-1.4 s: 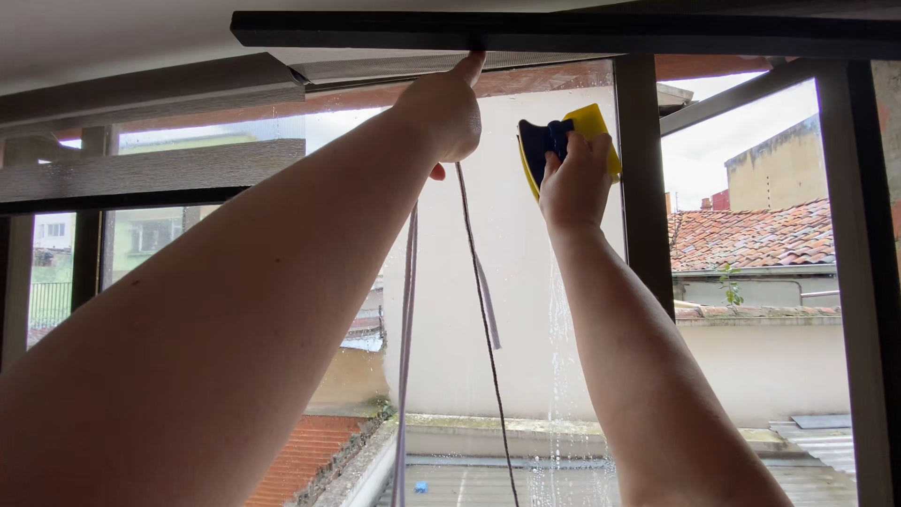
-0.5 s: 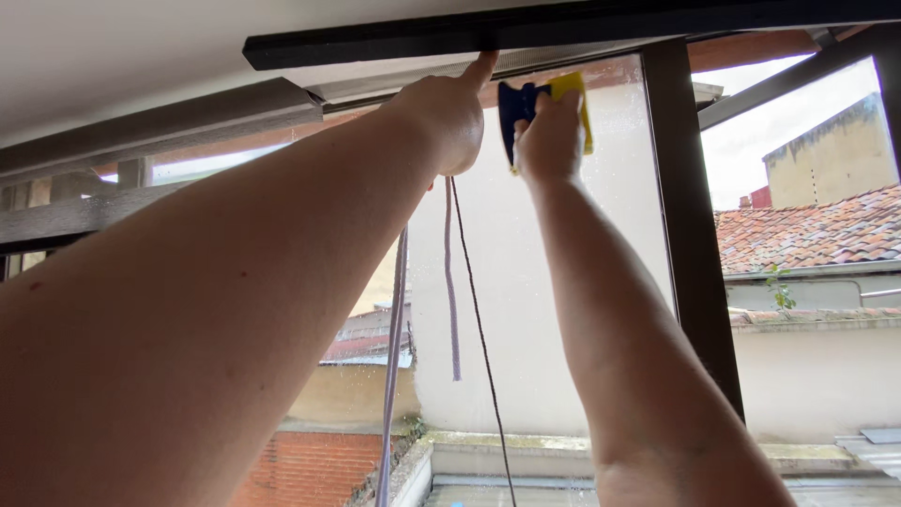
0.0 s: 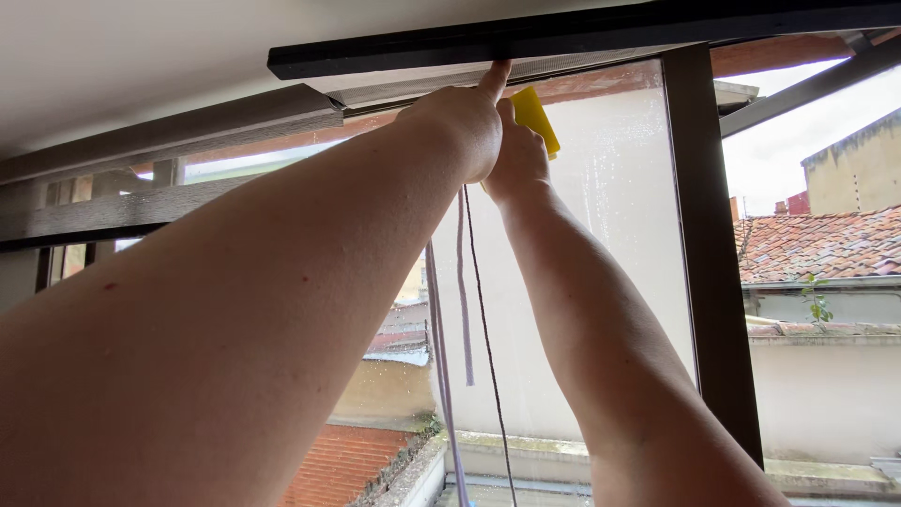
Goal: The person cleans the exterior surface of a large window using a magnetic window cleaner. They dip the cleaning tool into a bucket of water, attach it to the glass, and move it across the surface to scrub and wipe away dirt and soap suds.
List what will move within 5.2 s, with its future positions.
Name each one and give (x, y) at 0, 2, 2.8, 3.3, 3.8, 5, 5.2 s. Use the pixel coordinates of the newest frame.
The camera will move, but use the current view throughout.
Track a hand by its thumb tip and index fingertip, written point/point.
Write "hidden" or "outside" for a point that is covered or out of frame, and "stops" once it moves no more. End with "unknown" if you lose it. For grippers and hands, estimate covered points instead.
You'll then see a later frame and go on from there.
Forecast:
yellow and blue magnetic window cleaner: (527, 124) (620, 101) stops
thin grey safety cord: (436, 303) (432, 398) (510, 336) (464, 389) (503, 390) (507, 395) (481, 377)
grey roller blind with black bottom bar: (577, 34) hidden (653, 162) stops
left hand: (448, 159)/(501, 45) (495, 206)/(484, 122) (518, 285)/(506, 231) (548, 299)/(520, 315) (504, 246)/(547, 347) (492, 276)/(525, 277) (486, 256)/(512, 262)
right hand: (481, 142)/(493, 120) outside (552, 284)/(538, 279) (553, 310)/(539, 316) (548, 288)/(533, 286) (615, 337)/(621, 324) (628, 342)/(633, 328)

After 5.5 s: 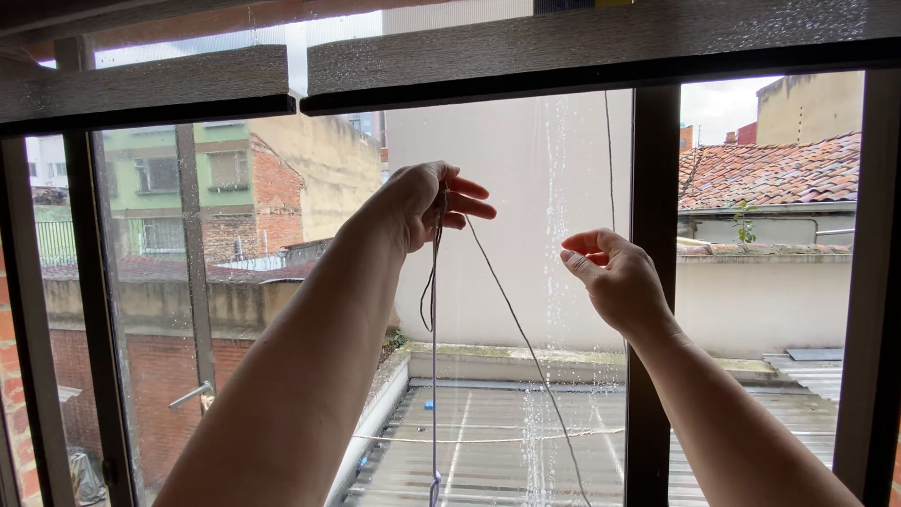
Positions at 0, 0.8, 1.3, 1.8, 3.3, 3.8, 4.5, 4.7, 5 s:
yellow and blue magnetic window cleaner: (577, 6) (577, 6) (571, 5) (521, 10) (530, 10) (449, 31) (542, 67) (578, 73) (566, 101)
thin grey safety cord: (434, 275) (441, 225) (368, 142) (345, 180) (262, 182) (270, 184) (282, 194) (276, 203) (286, 221)
grey roller blind with black bottom bar: (598, 65) (587, 53) outside outside outside outside outside outside (519, 6)
left hand: (451, 168)/(486, 194) (400, 60)/(410, 81) outside outside (309, 40)/outside (287, 71)/outside (312, 74)/outside (312, 76)/outside (322, 96)/outside
right hand: (566, 254)/(568, 250) (560, 162)/(593, 115) (560, 19)/outside (510, 19)/outside outside (434, 50)/outside (526, 72)/(545, 23) (555, 75)/(588, 53) (541, 112)/(574, 92)

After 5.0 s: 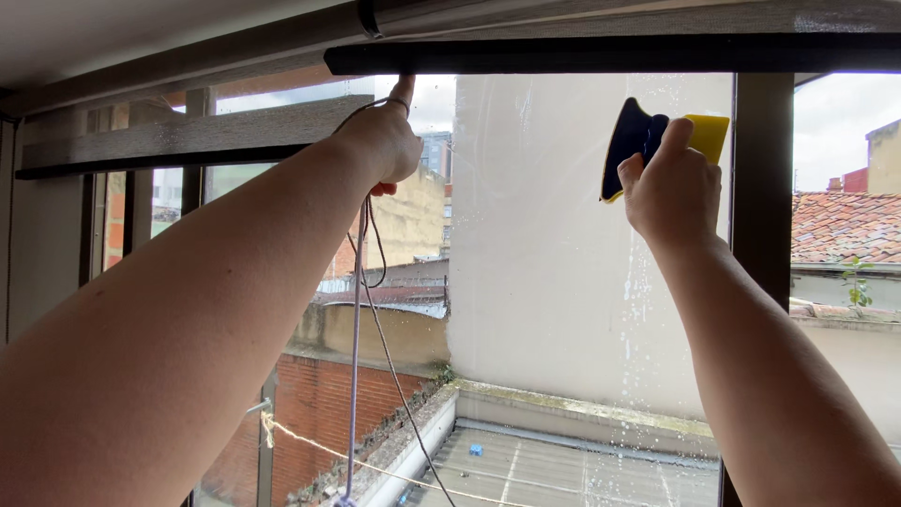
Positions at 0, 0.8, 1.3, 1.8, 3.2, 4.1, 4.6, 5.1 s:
yellow and blue magnetic window cleaner: (662, 148) (663, 220) (520, 241) (644, 303) (485, 464) outside outside outside
thin grey safety cord: (363, 253) (384, 276) (385, 312) outside outside outside outside outside
grey roller blind with black bottom bar: (612, 52) (627, 69) (616, 110) hidden hidden hidden hidden hidden
left hand: (408, 138)/(396, 51) (442, 158)/(428, 85) (447, 214)/(435, 145) outside/(419, 472) outside outside outside outside
right hand: (627, 157)/(666, 136) (642, 229)/(668, 190) (496, 249)/(514, 211) (619, 312)/(646, 276) (467, 490)/(465, 451) outside outside outside

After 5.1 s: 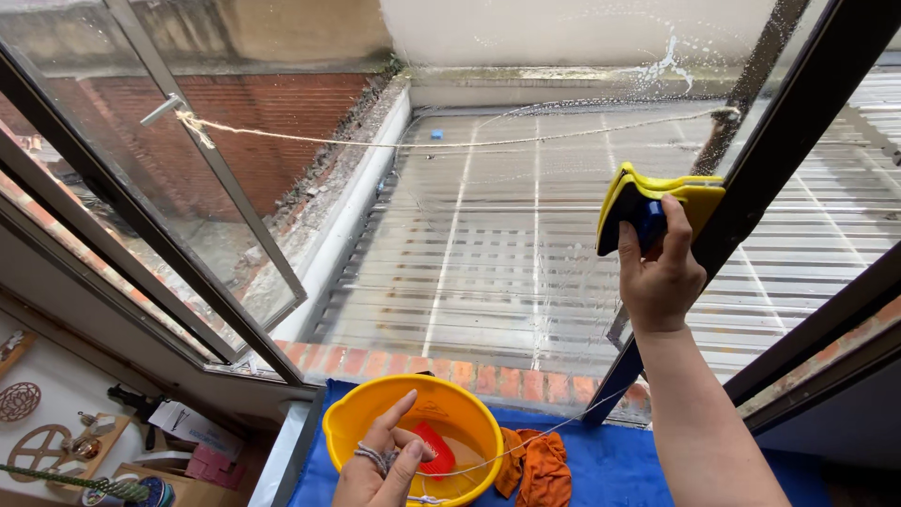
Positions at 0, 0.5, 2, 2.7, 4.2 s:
yellow and blue magnetic window cleaner: (655, 211) (460, 233) (601, 330) (472, 333) (556, 389)
thin grey safety cord: (376, 458) (399, 447) (451, 436) (453, 421) (475, 427)
left hand: (411, 451)/(404, 402) (434, 435)/(430, 394) (478, 431)/(478, 401) (471, 411)/(479, 402) (485, 438)/(485, 440)
right hand: (622, 225)/(664, 203) (441, 253)/(436, 230) (582, 344)/(591, 330) (461, 351)/(457, 338) (542, 400)/(547, 400)

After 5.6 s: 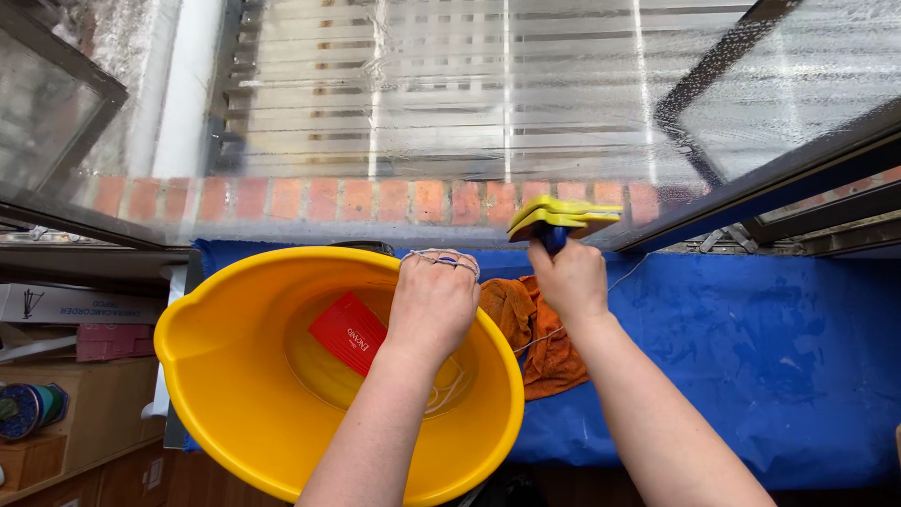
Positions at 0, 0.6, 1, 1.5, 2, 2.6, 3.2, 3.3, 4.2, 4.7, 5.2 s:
yellow and blue magnetic window cleaner: (562, 223) (547, 241) (593, 245) (455, 237) (488, 234) (425, 219) (502, 216) (507, 221) (504, 229) (325, 174) (284, 165)
thin grey safety cord: (441, 261) (428, 262) (441, 262) (407, 255) (356, 318) (360, 395) (534, 495) outside (473, 454) outside outside
left hand: (473, 280)/(464, 285) (461, 283)/(451, 288) (471, 281)/(462, 287) (453, 263)/(437, 251) (391, 308)/(398, 277) (386, 391)/(395, 433) outside outside (511, 476)/(509, 485) outside outside
right hand: (532, 238)/(547, 254) (519, 262)/(541, 275) (566, 261)/(585, 271) (453, 265)/(462, 269) (471, 248)/(495, 264) (405, 239)/(422, 242) (498, 230)/(511, 246) (505, 231)/(520, 255) (521, 213)/(487, 220) (329, 169)/(331, 183) (297, 154)/(313, 154)

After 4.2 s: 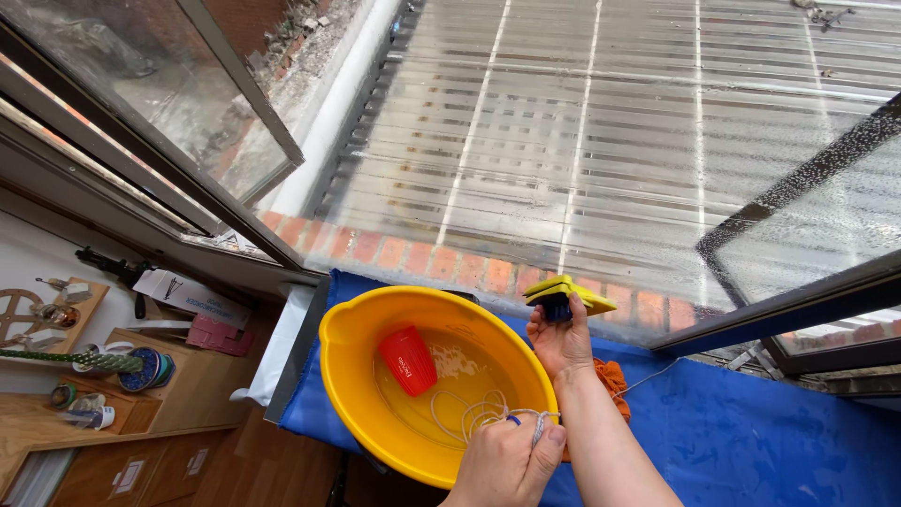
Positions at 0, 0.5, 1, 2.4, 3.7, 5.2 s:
yellow and blue magnetic window cleaner: (566, 299) (480, 243) (460, 234) (521, 201) (462, 198) (462, 198)
thin grey safety cord: (532, 421) (508, 431) (545, 452) (497, 440) outside hidden
left hand: (556, 433)/(550, 449) (535, 437)/(530, 465) (577, 470)/(563, 481) (524, 454)/(522, 491) outside unknown
right hand: (576, 293)/(549, 293) (464, 238)/(456, 246) (448, 227)/(452, 227) (525, 225)/(509, 219) outside outside/(426, 470)

